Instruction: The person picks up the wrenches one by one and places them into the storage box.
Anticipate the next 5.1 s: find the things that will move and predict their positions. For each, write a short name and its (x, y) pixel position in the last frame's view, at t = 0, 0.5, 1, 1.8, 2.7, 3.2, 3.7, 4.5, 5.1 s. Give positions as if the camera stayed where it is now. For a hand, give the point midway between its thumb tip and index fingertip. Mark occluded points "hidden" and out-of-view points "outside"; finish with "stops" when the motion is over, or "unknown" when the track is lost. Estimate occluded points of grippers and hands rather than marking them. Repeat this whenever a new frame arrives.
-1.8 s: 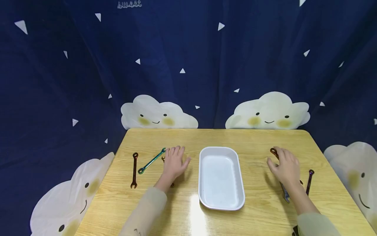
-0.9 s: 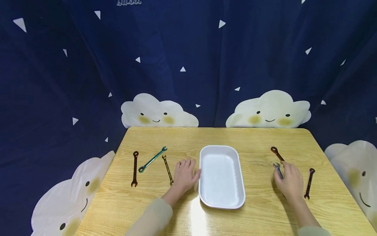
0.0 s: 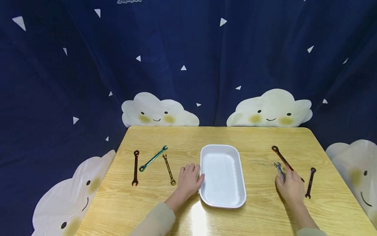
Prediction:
silver open-end wrench: (283, 181) (283, 181) (283, 180) (284, 180) (283, 180) (283, 180) (283, 179) (281, 177) (276, 172)
right hand: (282, 172) (281, 170) (282, 171) (281, 171) (280, 171) (281, 171) (281, 170) (279, 166) (273, 160)

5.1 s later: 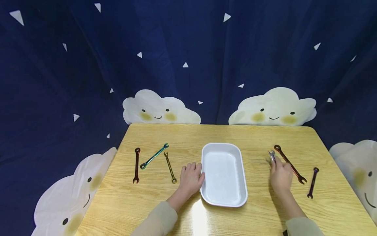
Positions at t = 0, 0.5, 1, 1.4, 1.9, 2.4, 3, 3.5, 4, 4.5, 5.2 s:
silver open-end wrench: (279, 172) (271, 166) (263, 163) (256, 163) (247, 162) (237, 162) (229, 165) (224, 167) (220, 171) (218, 173) (218, 173)
right hand: (275, 160) (267, 155) (258, 152) (252, 152) (242, 151) (232, 152) (224, 155) (219, 157) (216, 160) (213, 163) (214, 165)

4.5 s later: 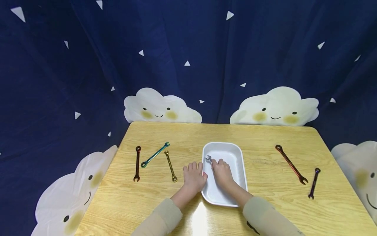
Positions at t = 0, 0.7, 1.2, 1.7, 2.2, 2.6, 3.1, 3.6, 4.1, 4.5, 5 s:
right hand: (214, 162) (214, 165) (214, 165) (215, 164) (214, 164) (216, 163) (221, 161) (231, 156) (244, 154) (254, 153) (265, 153)

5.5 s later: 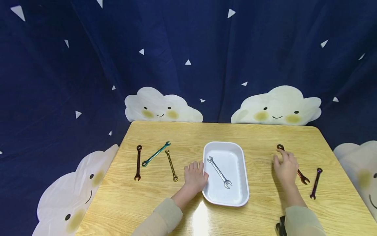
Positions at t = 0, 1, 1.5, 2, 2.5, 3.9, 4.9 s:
right hand: (277, 153) (288, 155) stops

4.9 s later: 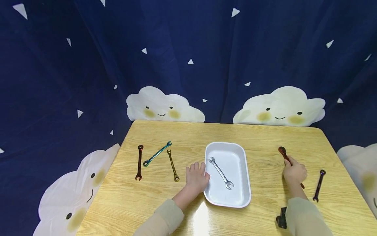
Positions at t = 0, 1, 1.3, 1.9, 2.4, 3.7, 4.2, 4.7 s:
long red combination wrench: (292, 167) (288, 164) (286, 162) (281, 158) (273, 157) (255, 156) (249, 158) (243, 158)
right hand: (289, 158) (285, 154) (283, 153) (277, 149) (269, 148) (249, 148) (243, 150) (237, 151)

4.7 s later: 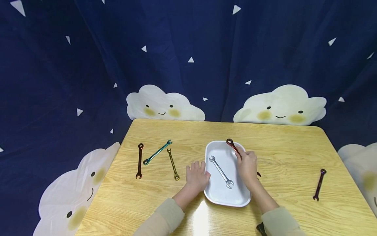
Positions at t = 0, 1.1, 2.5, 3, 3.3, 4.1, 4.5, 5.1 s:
long red combination wrench: (244, 157) (231, 161) (229, 165) (229, 167) stops
right hand: (237, 150) (223, 154) (223, 159) (222, 160) (222, 160) (222, 160) (222, 160) (228, 158)

